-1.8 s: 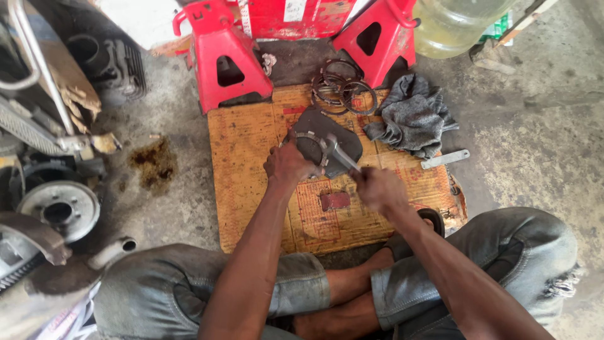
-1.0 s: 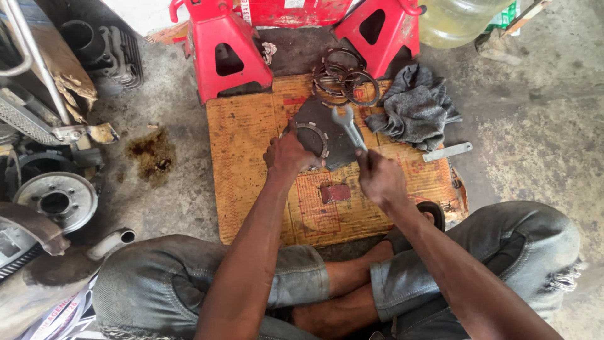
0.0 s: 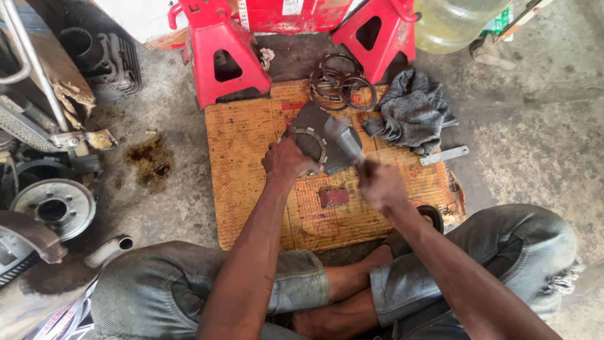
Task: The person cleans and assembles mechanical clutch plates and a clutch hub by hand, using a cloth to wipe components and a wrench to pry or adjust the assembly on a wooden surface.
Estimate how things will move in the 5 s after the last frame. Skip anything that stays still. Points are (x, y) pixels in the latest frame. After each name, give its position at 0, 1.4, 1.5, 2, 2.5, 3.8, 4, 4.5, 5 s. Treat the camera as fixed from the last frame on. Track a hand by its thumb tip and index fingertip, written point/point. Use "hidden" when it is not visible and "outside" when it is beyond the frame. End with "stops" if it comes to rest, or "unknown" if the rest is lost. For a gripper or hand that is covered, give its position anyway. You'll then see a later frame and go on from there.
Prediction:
steel open-end wrench: (352, 149) (345, 163) (342, 156) (347, 160) (352, 143) (353, 143) (346, 162) (351, 152) (345, 165)
right hand: (356, 163)/(362, 180) (346, 169)/(357, 185) (348, 168)/(354, 186) (347, 168)/(359, 182) (356, 157)/(360, 176) (358, 160)/(363, 178) (351, 172)/(360, 189) (356, 164)/(361, 182) (349, 174)/(360, 191)

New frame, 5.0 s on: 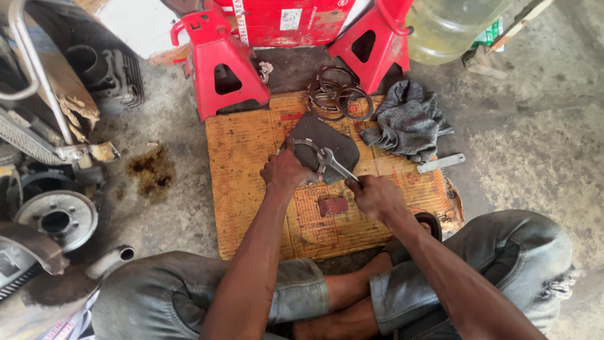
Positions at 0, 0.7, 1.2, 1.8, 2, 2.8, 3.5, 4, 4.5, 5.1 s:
steel open-end wrench: (344, 172) (344, 167) (346, 175) (347, 174) (353, 155) (351, 174) (352, 168) (355, 145) stops
right hand: (349, 181)/(360, 197) (349, 180)/(360, 199) (348, 184)/(360, 196) (349, 181)/(361, 202) (358, 167)/(363, 187) (350, 179)/(361, 192) (354, 173)/(367, 192) (360, 157)/(364, 174) stops

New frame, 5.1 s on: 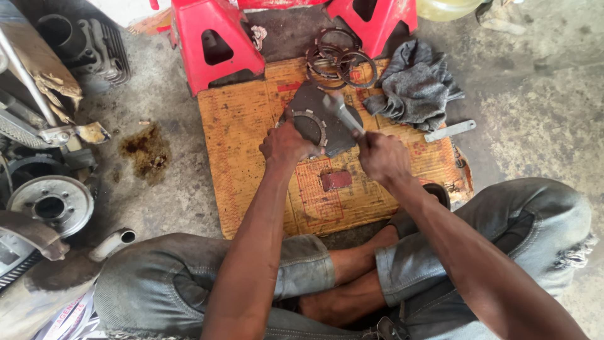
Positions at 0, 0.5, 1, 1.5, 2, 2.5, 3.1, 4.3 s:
steel open-end wrench: (351, 122) (346, 135) (346, 139) (350, 130) (350, 129) (350, 138) (347, 136) (346, 152)
right hand: (358, 134)/(364, 155) (349, 143)/(360, 157) (347, 142)/(359, 155) (353, 144)/(360, 152) (355, 141)/(363, 161) (356, 151)/(366, 165) (350, 147)/(361, 166) (347, 159)/(364, 173)

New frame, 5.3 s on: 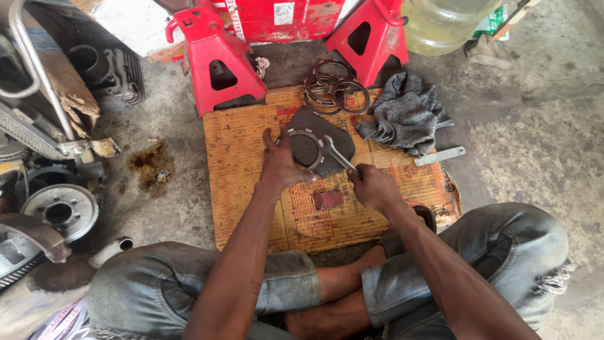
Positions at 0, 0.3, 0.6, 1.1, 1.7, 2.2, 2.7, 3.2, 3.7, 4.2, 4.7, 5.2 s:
steel open-end wrench: (344, 162) (345, 145) (342, 142) (335, 152) (337, 148) (333, 159) (335, 161) (336, 143) (333, 162) (333, 173) (331, 168) (335, 156)
left hand: (315, 182)/(279, 125) (313, 178)/(279, 131) (312, 180)/(275, 135) (311, 179)/(287, 155) (313, 179)/(280, 150) (311, 179)/(274, 137) (310, 179)/(285, 164) (309, 179)/(283, 157) (311, 180)/(280, 151) (312, 180)/(271, 136) (310, 180)/(273, 147) (312, 178)/(273, 143)
right hand: (350, 170)/(355, 179) (351, 162)/(352, 174) (350, 159)/(350, 173) (344, 166)/(347, 182) (345, 162)/(346, 177) (340, 168)/(345, 183) (336, 167)/(345, 181) (341, 156)/(348, 171) (339, 173)/(352, 191) (334, 178)/(345, 192) (335, 180)/(349, 198) (339, 171)/(350, 186)

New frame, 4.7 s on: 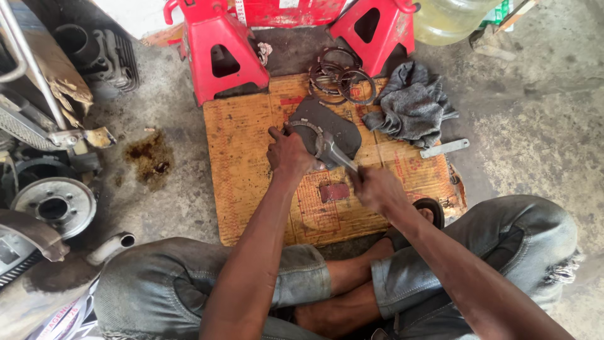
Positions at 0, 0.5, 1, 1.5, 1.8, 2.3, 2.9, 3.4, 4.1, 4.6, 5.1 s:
toothed clutch plate ring: (303, 142) (305, 142) (304, 144) (304, 143) (304, 143) (302, 142) (304, 141) (305, 141) (299, 141) (294, 121) (311, 126)
steel open-end wrench: (344, 159) (348, 147) (344, 158) (347, 166) (348, 163) (346, 159) (348, 162) (353, 150) (366, 142) (368, 142) (376, 144)
grey cloth rag: (407, 110) (407, 110) (407, 110) (407, 110) (407, 110) (407, 110) (407, 110) (407, 110) (407, 110) (407, 110) (426, 100)
left hand: (323, 171)/(283, 137) (324, 169)/(283, 132) (324, 171)/(280, 128) (323, 170)/(282, 133) (323, 171)/(288, 136) (322, 171)/(278, 128) (323, 171)/(290, 144) (324, 171)/(280, 128) (315, 167)/(280, 115) (312, 137)/(276, 101) (278, 129)/(323, 88)
right hand: (348, 171)/(361, 190) (354, 163)/(364, 178) (349, 168)/(360, 191) (346, 172)/(356, 184) (349, 172)/(360, 186) (347, 170)/(359, 189) (348, 171)/(354, 188) (352, 164)/(362, 180) (363, 154)/(367, 166) (362, 155)/(367, 165) (391, 129)/(405, 121)

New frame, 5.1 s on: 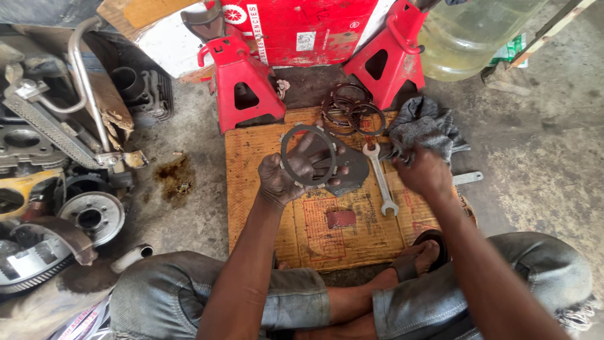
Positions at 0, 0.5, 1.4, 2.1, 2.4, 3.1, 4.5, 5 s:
toothed clutch plate ring: (309, 156) (314, 160) (332, 174) (247, 137) (243, 133) (272, 137) (360, 108) (346, 132)
grey cloth rag: (420, 135) (409, 139) (334, 166) (311, 148) (303, 134) (312, 165) (353, 162) (340, 172)
left hand: (277, 158)/(322, 123) (297, 147)/(320, 132) (327, 146)/(354, 155) (207, 129)/(244, 120) (200, 124)/(239, 111) (238, 117)/(259, 124) (335, 165)/(341, 166) (341, 172)/(336, 171)
right hand: (393, 161)/(409, 153) (405, 142)/(414, 132) (332, 152)/(334, 140) (306, 180)/(298, 160) (315, 141)/(314, 123) (334, 184)/(320, 177) (385, 121)/(373, 127) (364, 143)/(363, 151)

